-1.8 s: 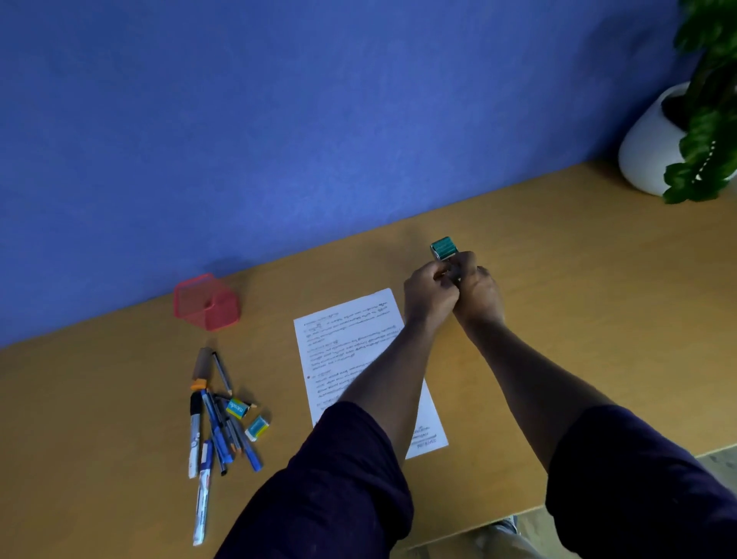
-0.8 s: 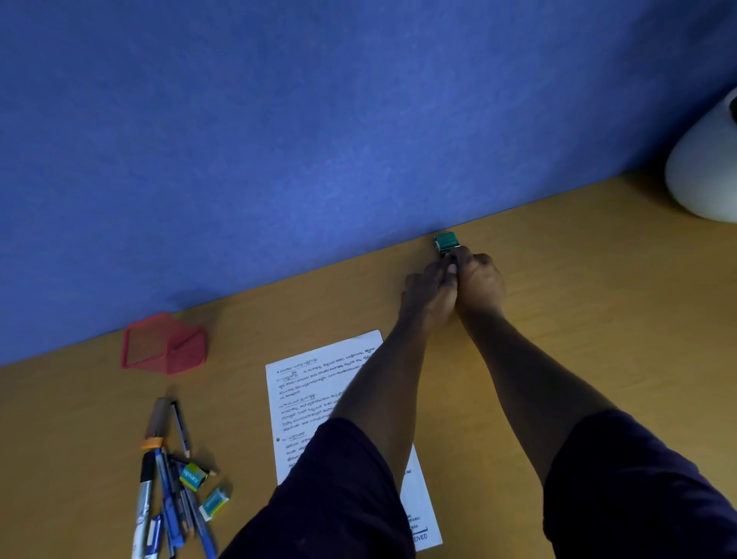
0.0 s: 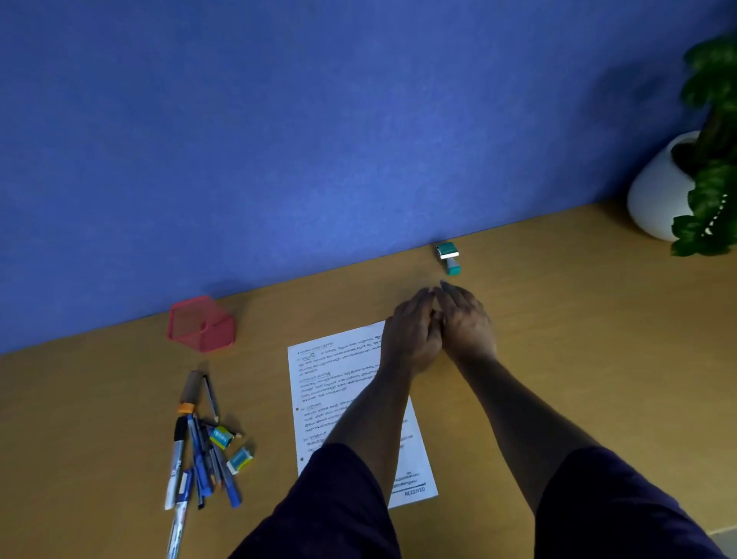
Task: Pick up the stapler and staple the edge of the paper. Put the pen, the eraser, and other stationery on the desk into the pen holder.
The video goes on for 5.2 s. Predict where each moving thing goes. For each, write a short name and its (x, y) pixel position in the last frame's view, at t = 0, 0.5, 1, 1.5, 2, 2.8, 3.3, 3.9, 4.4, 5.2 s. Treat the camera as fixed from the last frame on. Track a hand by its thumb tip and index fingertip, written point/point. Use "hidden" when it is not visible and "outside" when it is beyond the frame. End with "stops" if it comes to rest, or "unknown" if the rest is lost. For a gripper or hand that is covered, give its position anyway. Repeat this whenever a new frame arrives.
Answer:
grey pen with blue cap: (228, 479) (228, 479) (228, 479) (228, 479) (228, 479) (228, 479) (238, 507) (192, 448) (166, 356) (179, 322)
left hand: (435, 315)/(432, 291) (396, 378)/(391, 343) (330, 428)/(327, 393) (245, 462)/(242, 444) (192, 482)/(190, 477) (204, 481)/(209, 452) (207, 479)/(217, 456) (166, 428)/(173, 412) (135, 368)/(144, 354) (171, 320)/(180, 311)
right hand: (437, 312)/(440, 293) (399, 370)/(402, 349) (346, 426)/(338, 400) (264, 456)/(249, 449) (200, 485)/(221, 472) (218, 476)/(230, 464) (219, 492)/(230, 470) (208, 446)/(215, 438) (182, 344)/(190, 341) (202, 314)/(200, 311)

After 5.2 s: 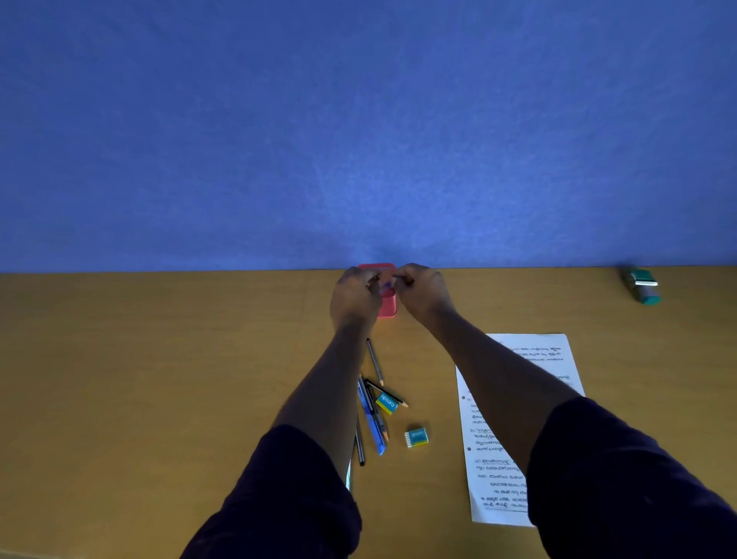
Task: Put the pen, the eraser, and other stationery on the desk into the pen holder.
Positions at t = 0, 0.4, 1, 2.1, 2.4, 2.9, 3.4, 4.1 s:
red mesh pen holder: (383, 290) (383, 290) (377, 292) (378, 275) stops
left hand: (374, 278)/(378, 272) (381, 285)/(389, 282) (380, 328)/(379, 300) (397, 312)/(384, 267) (380, 324)/(364, 277) (364, 390)/(361, 387) (365, 408)/(378, 396) (373, 372)/(373, 354)
right hand: (400, 280)/(395, 277) (415, 284)/(410, 274) (398, 352)/(398, 327) (392, 319)/(401, 271) (398, 335)/(398, 289) (383, 406)/(392, 394) (403, 412)/(398, 404) (400, 369)/(404, 356)

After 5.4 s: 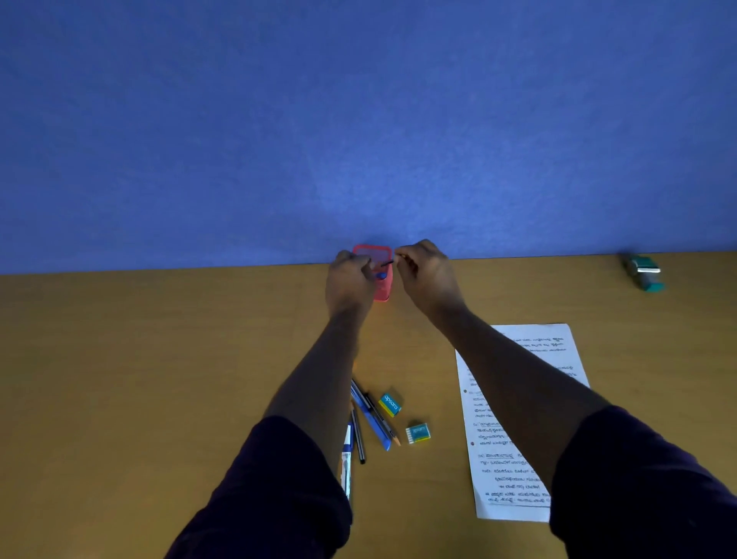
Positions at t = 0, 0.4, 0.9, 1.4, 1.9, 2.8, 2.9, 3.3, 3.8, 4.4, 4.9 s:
slim grey pen with black end: (373, 270) (373, 280) (372, 292) stops
dark pencil: (382, 418) (382, 418) (382, 418) (382, 418) (377, 413) (386, 399) (388, 396) (380, 333) (382, 259) hidden hidden
left hand: (364, 265)/(367, 267) (365, 272)/(380, 264) (346, 324)/(350, 318) (349, 376)/(349, 380) (362, 396)/(358, 398) (363, 388)/(355, 384) (367, 386)/(353, 378) (363, 343)/(350, 322) (351, 255)/(352, 249) (369, 273)/(378, 270) (354, 326)/(355, 326)
right hand: (402, 255)/(400, 255) (401, 266)/(394, 267) (410, 338)/(404, 337) (372, 419)/(380, 411) (377, 417)/(390, 403) (374, 406)/(395, 400) (377, 400)/(394, 393) (381, 337)/(384, 339) (393, 260)/(388, 259) (400, 269)/(393, 265) (406, 339)/(400, 333)

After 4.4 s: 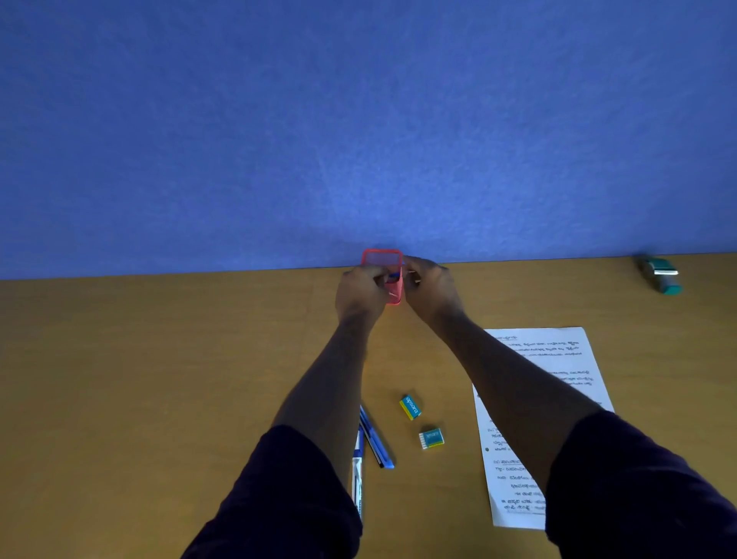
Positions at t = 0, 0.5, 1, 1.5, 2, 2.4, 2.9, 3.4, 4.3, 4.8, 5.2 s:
blue ballpoint pen: (377, 438) (377, 438) (377, 438) (371, 426) (381, 407) (382, 362) (408, 260) (401, 264) stops
white marker with black cap: (348, 434) (348, 434) (348, 434) (345, 387) (340, 392) (338, 341) (361, 267) (379, 266) (392, 275) stops
left hand: (381, 276)/(390, 274) (366, 330)/(367, 331) (363, 399)/(350, 398) (353, 420)/(347, 412) (352, 420)/(330, 389) (343, 349)/(340, 362) (361, 271)/(356, 270) (378, 263)/(374, 264) (375, 337)/(365, 336) (378, 468)/(360, 463) (363, 446)/(356, 453)
right hand: (412, 273)/(405, 269) (419, 343)/(413, 338) (370, 448)/(382, 423) (386, 439)/(393, 426) (386, 407)/(387, 402) (388, 355)/(389, 358) (420, 261)/(419, 256) (413, 260)/(412, 255) (404, 359)/(405, 358) (367, 421)/(385, 408) (371, 419)/(379, 399)

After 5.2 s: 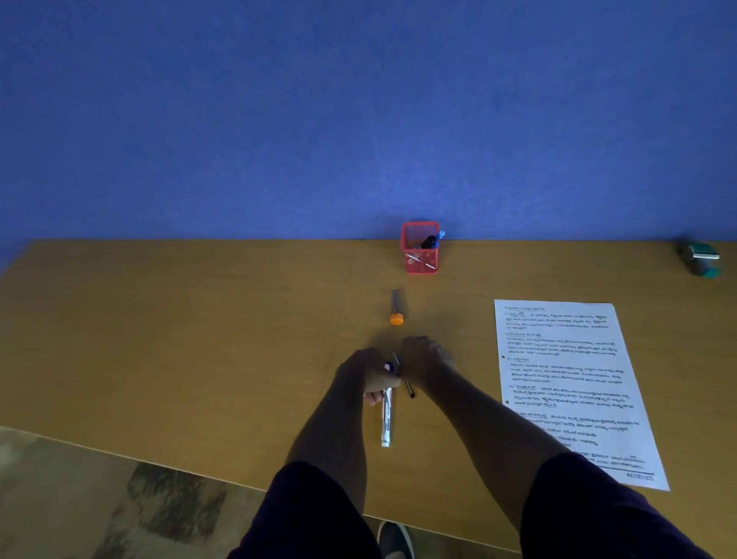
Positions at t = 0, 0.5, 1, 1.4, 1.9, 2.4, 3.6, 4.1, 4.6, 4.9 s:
white marker with blue cap: (387, 406) (385, 257) (415, 224) (430, 229) stops
grey pen with black cap: (404, 376) (411, 297) (433, 218) hidden hidden hidden hidden hidden hidden hidden
glue bottle with orange cap: (396, 308) (396, 308) (396, 308) (396, 308) (402, 305) (403, 279) (423, 228) (425, 219) stops
eraser in teal and yellow sleeve: (440, 358) (440, 358) (440, 358) (440, 358) (440, 358) (440, 358) (434, 226) (442, 238) (449, 249) (449, 249)
eraser in teal and yellow sleeve: (457, 389) (457, 389) (457, 389) (457, 389) (457, 389) (457, 389) (457, 389) (457, 389) (465, 352) (421, 247)
left hand: (394, 386)/(387, 392) (383, 244)/(376, 253) (412, 226)/(411, 233) (413, 238)/(415, 241) (405, 293)/(389, 290) (399, 278)/(390, 282) (408, 231)/(406, 236) unknown
right hand: (403, 366)/(410, 352) (409, 302)/(409, 287) (444, 211)/(441, 216) (442, 227)/(443, 220) (423, 321)/(437, 316) (422, 358)/(431, 343) (449, 228)/(440, 217) (450, 242)/(435, 228) (454, 253)/(455, 233) (461, 271)/(454, 255)

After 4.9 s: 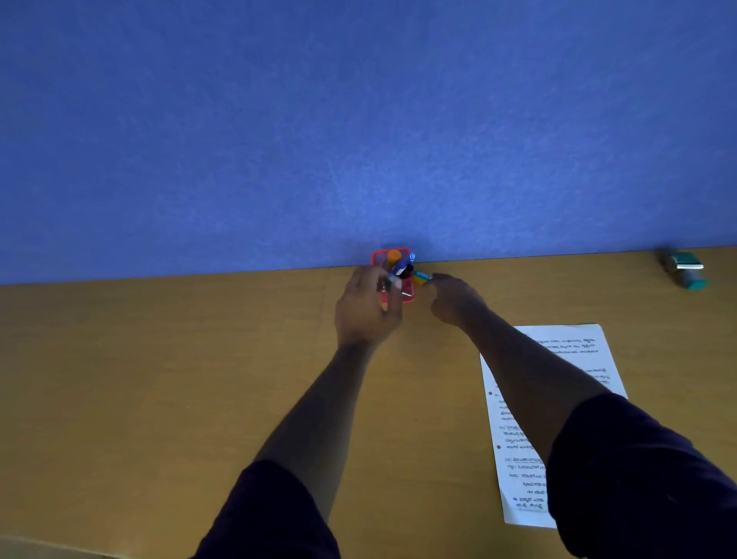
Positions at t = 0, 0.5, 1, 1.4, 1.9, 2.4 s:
eraser in teal and yellow sleeve: (423, 278) (421, 277) (421, 255) (384, 266) hidden hidden
left hand: (393, 281)/(389, 280) (380, 269)/(376, 272) (379, 273)/(376, 272) (378, 275)/(377, 274) (370, 271)/(369, 269) (381, 296)/(364, 269)
right hand: (437, 302)/(428, 282) (434, 301)/(425, 282) (434, 258)/(434, 255) (391, 255)/(386, 245) (411, 287)/(397, 272) (421, 306)/(411, 273)

